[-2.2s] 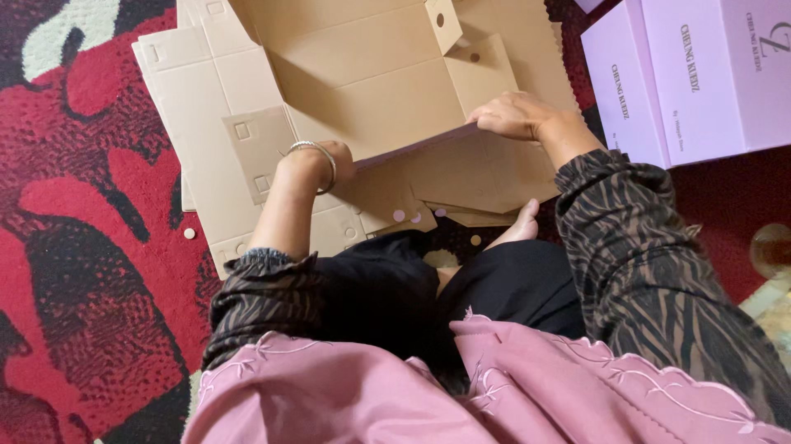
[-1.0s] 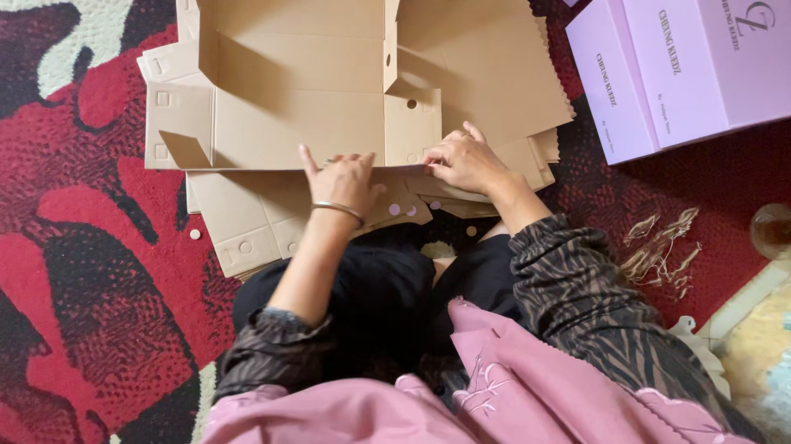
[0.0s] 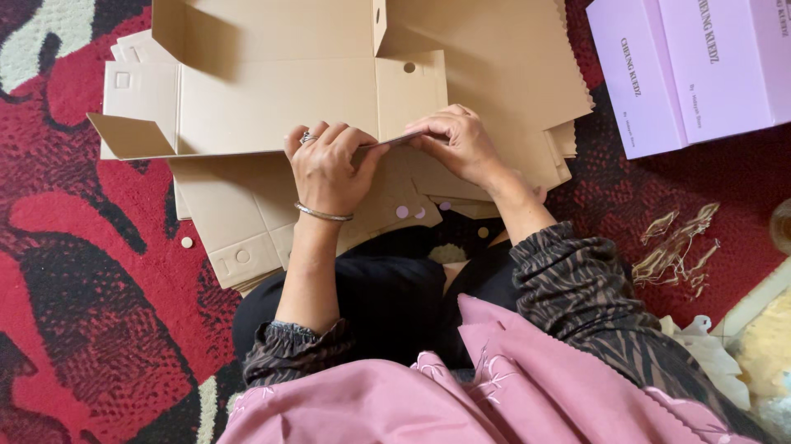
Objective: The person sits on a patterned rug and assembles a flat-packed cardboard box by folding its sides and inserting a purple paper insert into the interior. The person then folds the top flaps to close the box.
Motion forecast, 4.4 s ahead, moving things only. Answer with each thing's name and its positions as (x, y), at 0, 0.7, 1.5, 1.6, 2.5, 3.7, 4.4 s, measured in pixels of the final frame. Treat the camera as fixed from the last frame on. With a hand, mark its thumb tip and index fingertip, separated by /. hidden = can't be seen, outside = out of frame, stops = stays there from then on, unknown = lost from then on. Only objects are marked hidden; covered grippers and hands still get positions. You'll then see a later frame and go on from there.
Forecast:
tan and purple folding cardboard box: (284, 74) (282, 76) (321, 74) (335, 71) (344, 73) (354, 82) (355, 85)
left hand: (380, 141)/(369, 149) (369, 144)/(371, 131) (376, 168)/(385, 154) (380, 172)/(388, 154) (372, 151)/(368, 159) (378, 156)/(380, 166) (377, 152)/(384, 156)
right hand: (411, 143)/(408, 134) (431, 128)/(467, 82) (398, 141)/(412, 79) (402, 149)/(418, 74) (404, 160)/(401, 150) (399, 173)/(399, 167) (400, 168)/(402, 166)

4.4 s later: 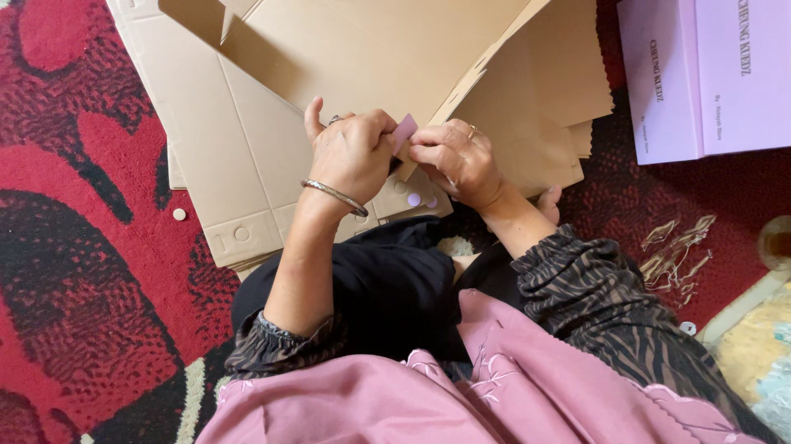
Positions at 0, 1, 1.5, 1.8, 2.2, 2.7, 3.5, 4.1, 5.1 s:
tan and purple folding cardboard box: (373, 59) (372, 56) (361, 47) (363, 48) (357, 49) (357, 48) (359, 50) stops
left hand: (389, 134)/(395, 138) (393, 135)/(403, 138) (382, 132)/(395, 128) (376, 133)/(383, 138) (372, 127)/(371, 130) (369, 110)/(375, 116) (363, 112)/(369, 119) (368, 114)/(376, 119) (370, 134)/(377, 133)
right hand: (411, 154)/(416, 152) (408, 154)/(408, 150) (398, 145)/(416, 138) (398, 139)/(395, 151) (402, 137)/(400, 139) (391, 139)/(393, 145) (387, 136)/(387, 149) (388, 137)/(390, 150) (373, 156)/(376, 156)

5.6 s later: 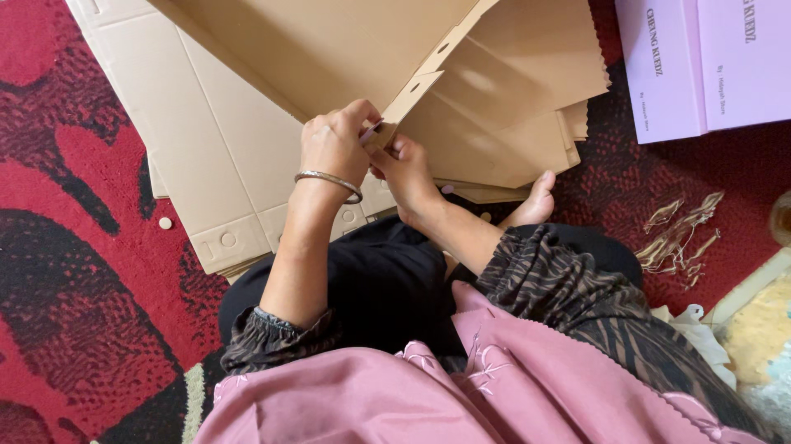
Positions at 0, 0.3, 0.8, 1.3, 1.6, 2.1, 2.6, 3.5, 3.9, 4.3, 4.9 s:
left hand: (366, 133)/(371, 123) (356, 136)/(369, 121) (351, 140)/(357, 120) (362, 139)/(361, 119) (348, 137)/(360, 141) (350, 143)/(361, 134) (357, 139)/(364, 140) (376, 137)/(367, 149) (363, 141)/(373, 147) (370, 142)/(379, 148) (372, 142)/(385, 137)
right hand: (369, 145)/(366, 147) (367, 146)/(368, 146) (369, 168)/(391, 175) (361, 159)/(366, 164) (368, 157)/(369, 159) (365, 153)/(367, 158) (385, 162)/(412, 160) (390, 151)/(389, 137) (385, 167)/(388, 137) (395, 165)/(395, 151) (395, 144)/(394, 132)

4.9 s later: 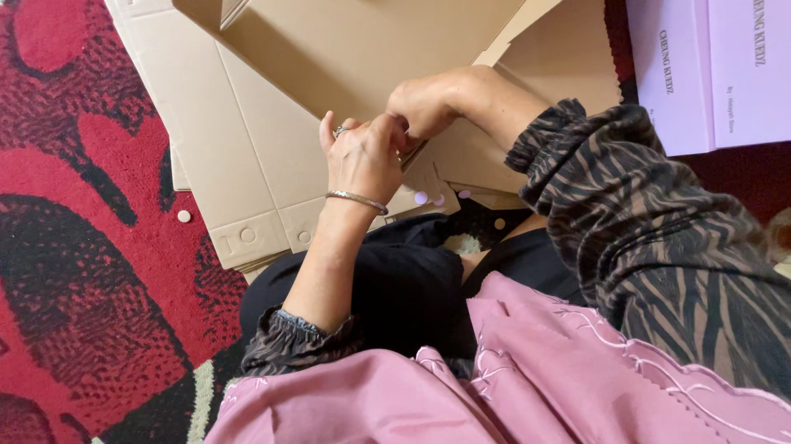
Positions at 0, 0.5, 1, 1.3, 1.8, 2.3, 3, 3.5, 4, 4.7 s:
tan and purple folding cardboard box: (371, 47) (368, 46) (370, 35) (370, 33) (373, 35) (372, 26) (363, 35) (368, 37) stops
left hand: (387, 146)/(400, 141) (371, 152)/(388, 153) (365, 134)/(378, 140) (356, 114)/(362, 128) (350, 109)/(358, 124) (352, 117)/(361, 124) (358, 146)/(348, 111) (365, 112)/(365, 112) (372, 115)/(371, 115) (380, 114)/(379, 114)
right hand: (408, 148)/(407, 137) (391, 138)/(397, 129) (382, 132)/(392, 118) (378, 116)/(377, 111) (380, 115)/(377, 111) (376, 123)/(376, 117) (440, 127)/(435, 92) (420, 114)/(422, 107) (466, 76)/(458, 108) (456, 75)/(459, 69)

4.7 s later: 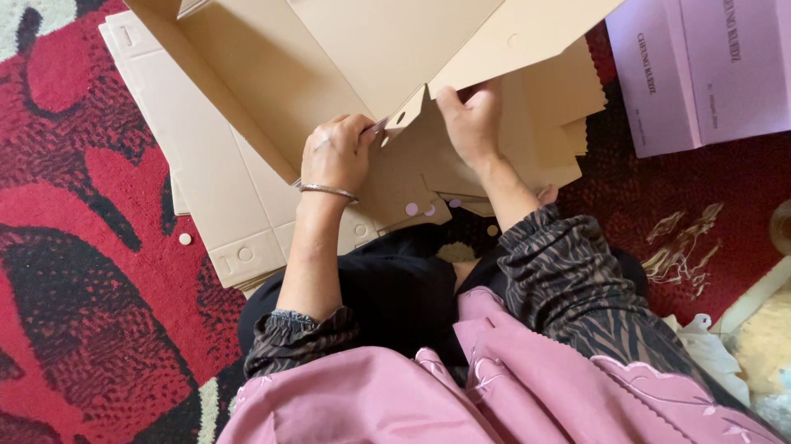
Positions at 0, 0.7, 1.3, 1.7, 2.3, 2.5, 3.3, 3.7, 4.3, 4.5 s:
tan and purple folding cardboard box: (358, 55) (340, 60) (326, 65) (322, 54) (329, 56) (324, 71) (311, 104) (356, 160) (368, 97) (363, 31)
left hand: (371, 130)/(371, 131) (370, 117)/(368, 121) (369, 132)/(363, 128) (348, 132)/(349, 124) (379, 122)/(369, 102) (370, 110)/(365, 97) (392, 164)/(385, 136) (447, 230)/(428, 192) (453, 164)/(431, 163) (436, 84)/(418, 82)
right hand: (444, 88)/(446, 82) (397, 106)/(413, 71) (377, 139)/(384, 101) (419, 82)/(445, 69) (415, 104)/(386, 90) (418, 123)/(375, 117) (426, 141)/(420, 111) (458, 231)/(476, 174) (467, 163)/(476, 139) (451, 93)/(462, 74)

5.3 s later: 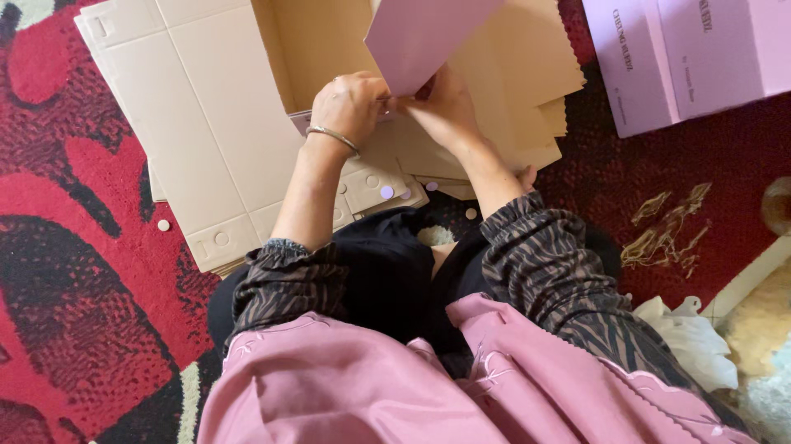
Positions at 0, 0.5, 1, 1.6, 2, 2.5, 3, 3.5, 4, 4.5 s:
tan and purple folding cardboard box: (358, 43) (363, 46) (361, 54) (360, 57) (368, 51) (376, 47) (350, 56) (314, 63) (298, 68) (301, 67)
left hand: (378, 96)/(385, 101) (394, 103)/(396, 99) (391, 119)/(399, 109) (401, 100)/(404, 104) (394, 104)/(397, 101) (374, 155)/(367, 137) (376, 146)/(385, 131) (390, 125)/(362, 102) (376, 100)/(371, 102) (369, 100)/(365, 101)
right hand: (394, 104)/(409, 72) (405, 55)/(416, 67) (412, 104)/(422, 93) (410, 103)/(416, 96) (404, 102)/(409, 104) (462, 67)/(465, 95) (455, 73)/(480, 56) (405, 92)/(413, 91) (384, 112)/(400, 63) (383, 112)/(374, 120)

